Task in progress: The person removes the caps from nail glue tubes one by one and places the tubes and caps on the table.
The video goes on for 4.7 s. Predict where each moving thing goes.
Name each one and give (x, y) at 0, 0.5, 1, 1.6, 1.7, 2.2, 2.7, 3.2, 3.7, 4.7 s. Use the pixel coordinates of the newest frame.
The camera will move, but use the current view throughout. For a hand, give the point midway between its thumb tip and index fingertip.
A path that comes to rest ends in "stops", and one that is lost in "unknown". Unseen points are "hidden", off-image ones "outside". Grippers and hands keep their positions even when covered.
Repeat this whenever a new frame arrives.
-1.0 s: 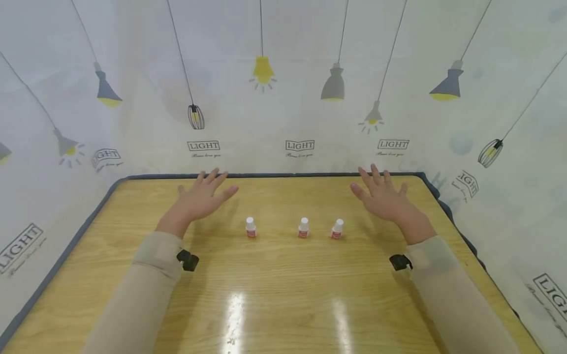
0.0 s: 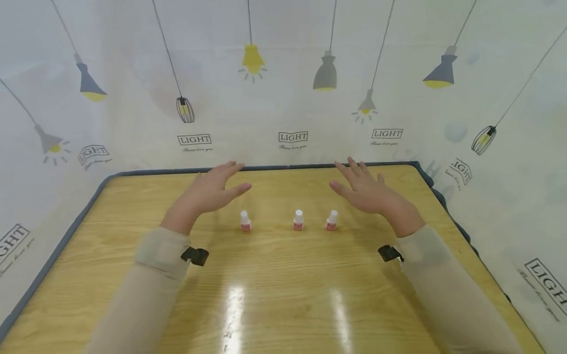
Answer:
nail glue bottle with pink label: (331, 225) (331, 225) (331, 225) (331, 225) (331, 225) (336, 223) (349, 224) (349, 223) (352, 223) (355, 224)
white glue cap with brush: (334, 214) (334, 214) (334, 214) (334, 214) (334, 214) (339, 215) (352, 215) (353, 214) stops
left hand: (251, 175) (281, 183) (288, 197) (322, 207) (325, 212) (331, 223) (346, 224) (346, 225) (349, 222) (352, 220)
right hand: (332, 171) (327, 180) (325, 189) (330, 209) (330, 214) (337, 218) (348, 219) (349, 216) (350, 213) (352, 210)

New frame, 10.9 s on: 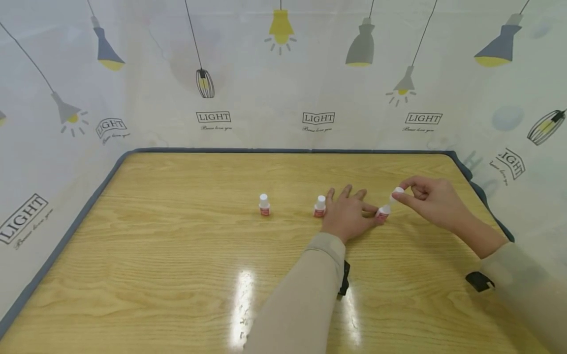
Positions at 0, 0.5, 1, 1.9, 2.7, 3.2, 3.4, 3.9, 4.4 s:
white glue cap with brush: (399, 193) (403, 189) (409, 191) (401, 209) (396, 215) stops
right hand: (391, 194) (397, 191) (405, 192) (391, 211) (387, 217) (398, 198) (395, 182) (359, 160) (329, 182)

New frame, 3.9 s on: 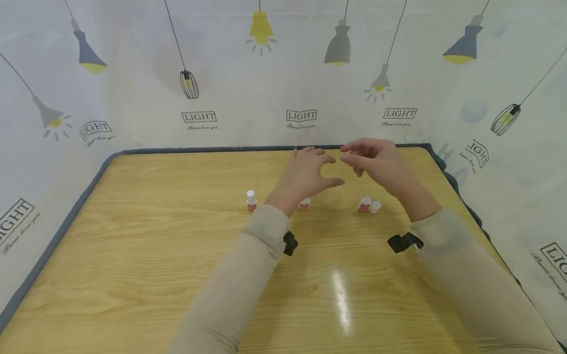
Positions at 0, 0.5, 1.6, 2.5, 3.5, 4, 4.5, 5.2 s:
left hand: (338, 171) (314, 185) (306, 203) (306, 199) (306, 195) (306, 202) stops
right hand: (339, 156) (312, 177) (302, 193) stops

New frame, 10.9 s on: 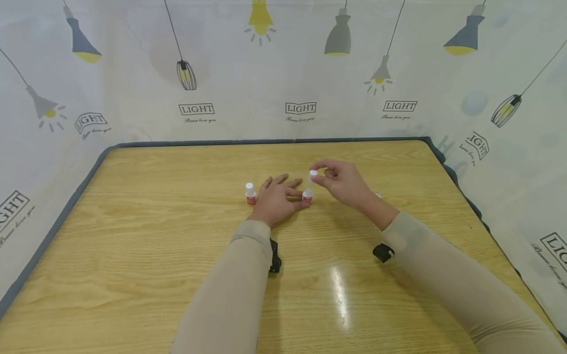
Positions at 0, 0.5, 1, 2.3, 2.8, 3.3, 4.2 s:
white glue cap with brush: (314, 174) (310, 176) (319, 168) (321, 186) (321, 196) stops
right hand: (310, 175) (307, 177) (317, 167) (317, 188) (318, 197) stops

